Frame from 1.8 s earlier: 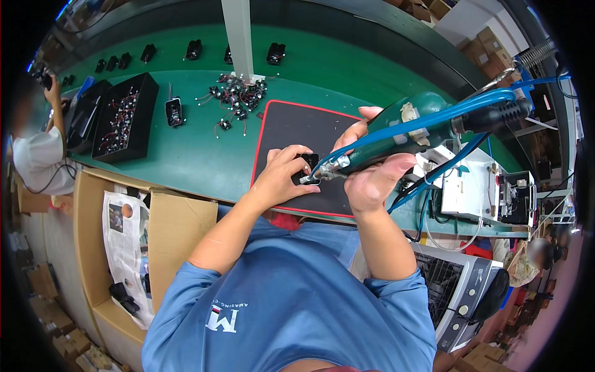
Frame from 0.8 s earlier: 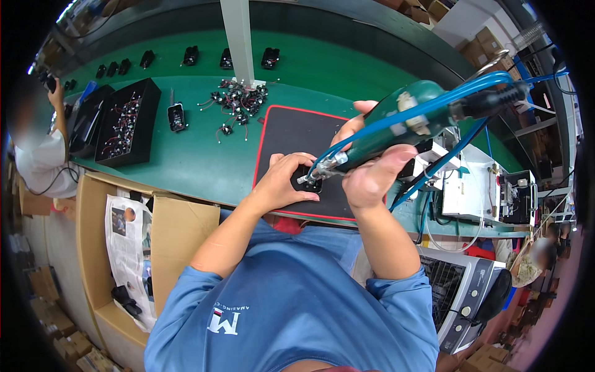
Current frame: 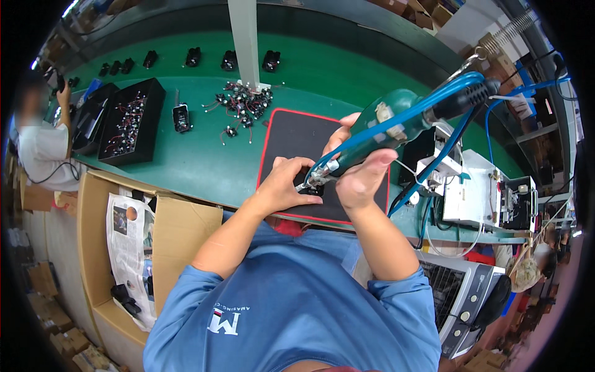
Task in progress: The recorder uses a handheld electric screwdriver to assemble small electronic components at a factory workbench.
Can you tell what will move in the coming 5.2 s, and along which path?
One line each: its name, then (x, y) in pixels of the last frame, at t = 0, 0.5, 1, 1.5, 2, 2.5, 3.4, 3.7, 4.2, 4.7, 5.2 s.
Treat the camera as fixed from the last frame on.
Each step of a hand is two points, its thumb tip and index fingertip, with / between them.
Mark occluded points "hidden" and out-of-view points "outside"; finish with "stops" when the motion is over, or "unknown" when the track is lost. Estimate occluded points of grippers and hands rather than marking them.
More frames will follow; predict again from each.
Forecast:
green electric screwdriver: (381, 128) (445, 148) (463, 115) stops
black plastic housing: (309, 181) (319, 78) (289, 71) stops
black plastic housing: hidden hidden hidden hidden hidden hidden hidden hidden hidden (204, 119) (255, 174)
left hand: (316, 203)/(315, 167) (317, 96)/(318, 68) (200, 129)/(199, 107) (152, 290)/(141, 283) (161, 276)/(161, 273) (133, 272)/(114, 278) (112, 273)/(97, 274) (159, 200)/(134, 174) (232, 153)/(226, 122) (222, 130)/(205, 99) (265, 185)/(260, 153)
right hand: (407, 163)/(349, 115) (436, 153)/(439, 124) (263, 152)/(256, 141) (240, 130)/(239, 124) (257, 162)/(257, 156) (266, 165)/(266, 159) (244, 177)/(245, 169) (247, 174)/(248, 167) (291, 167)/(288, 159) (292, 162)/(293, 149) (301, 195)/(303, 179)

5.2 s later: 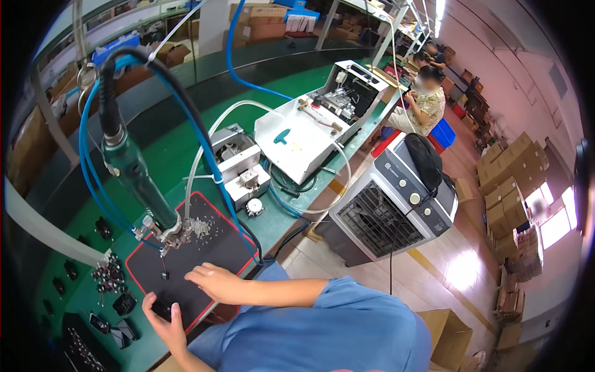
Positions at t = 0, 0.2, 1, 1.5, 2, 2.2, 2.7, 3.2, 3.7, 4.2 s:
green electric screwdriver: (138, 179) (138, 179) (138, 179) (138, 179) (138, 179) (138, 179) (129, 174) (144, 234) (138, 226) (142, 250)
black plastic housing: (164, 309) (180, 296) (199, 280) (202, 282) (202, 281) (203, 281) (197, 278) stops
small wired electronic component: hidden hidden (227, 274) (213, 286) (207, 287) (204, 288) (203, 283) (204, 282) (205, 283) hidden
left hand: (176, 309)/(151, 294) (203, 303)/(170, 282) (220, 291)/(185, 261) (221, 293)/(189, 265) (221, 292)/(193, 266) (221, 292)/(193, 268) (217, 288)/(198, 279) (218, 288)/(200, 279) stops
right hand: (201, 289)/(189, 279) (223, 285)/(221, 275) (232, 277)/(225, 271) (216, 286)/(211, 281) (213, 286)/(207, 282) (215, 285)/(204, 279) (142, 134)/(134, 134) (197, 204)/(146, 203) (200, 180)/(135, 183) (195, 233)/(146, 230)

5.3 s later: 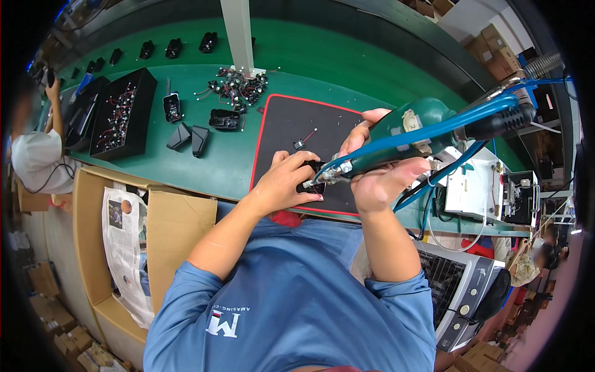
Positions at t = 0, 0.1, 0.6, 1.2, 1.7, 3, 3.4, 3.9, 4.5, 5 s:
green electric screwdriver: (400, 138) (399, 137) (392, 126) (444, 112) (448, 106) (456, 85) (447, 80) (422, 78) (457, 96) (449, 112)
black plastic housing: (311, 178) (311, 179) (312, 177) (310, 182) (324, 161) hidden hidden (317, 176) (317, 176) (313, 170)
left hand: (317, 201)/(310, 180) (317, 202)/(310, 182) (317, 198)/(310, 179) (313, 189)/(320, 163) (337, 173)/(337, 156) (427, 163)/(426, 126) (426, 158)/(422, 122) (408, 150)/(405, 116) (361, 182)/(377, 109) (312, 191)/(324, 153)
right hand: (433, 175)/(364, 110) (431, 179)/(362, 112) (428, 166)/(361, 106) (492, 159)/(407, 83) (497, 151)/(420, 79) (366, 163)/(376, 163) (370, 159)/(381, 160) (349, 158)/(354, 159) (448, 131)/(460, 104) (496, 137)/(421, 80)

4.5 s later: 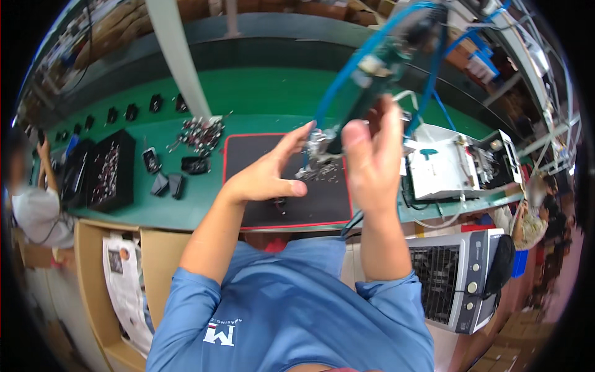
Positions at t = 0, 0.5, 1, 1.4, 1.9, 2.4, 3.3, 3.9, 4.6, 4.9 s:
green electric screwdriver: (367, 88) (363, 105) (364, 121) (358, 122) (342, 140) (356, 117) (328, 136) (395, 96) (370, 65) (370, 65)
black plastic housing: (278, 198) (277, 195) (277, 195) (275, 195) (273, 194) (273, 198) (270, 198) (257, 155) (220, 96) (220, 96)
small wired electronic component: (258, 168) (258, 168) (258, 168) (258, 168) (258, 168) (258, 168) (258, 168) (258, 168) (258, 168) (263, 182)
left hand: (308, 191)/(311, 126) (282, 214)/(282, 177) (286, 214)/(281, 189) (286, 214)/(278, 200) (288, 215)/(276, 201) (289, 217)/(280, 184) (289, 218)/(280, 184) (272, 173)/(267, 133) (197, 142)/(194, 121) (215, 170)/(187, 148)
right hand: (355, 121)/(367, 94) (393, 105)/(326, 88) (395, 130)/(326, 105) (409, 138)/(305, 100) (376, 158)/(299, 126) (410, 136)/(299, 99) (358, 155)/(288, 127) (438, 103)/(363, 62) (268, 171)/(276, 160) (273, 188)/(274, 179)

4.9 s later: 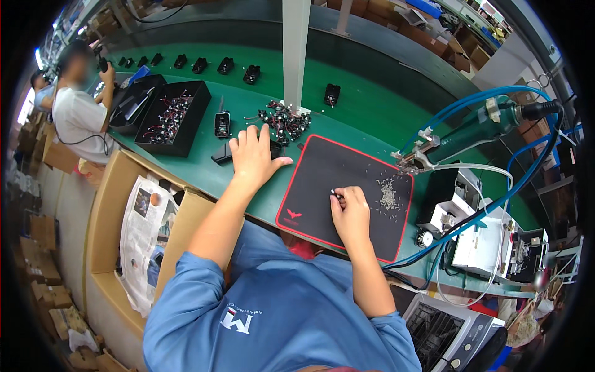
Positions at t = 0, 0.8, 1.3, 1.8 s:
black plastic housing: (271, 149) (302, 181) (325, 207) (331, 208)
small wired electronic component: (337, 195) (347, 227) (345, 227) (331, 219)
left hand: (284, 159)/(264, 126) (291, 190)/(302, 165) (322, 238)/(333, 191) (329, 230)/(341, 193)
right hand: (334, 199)/(339, 192) (346, 234)/(347, 224) (346, 230)/(348, 225) (333, 223)/(335, 218)

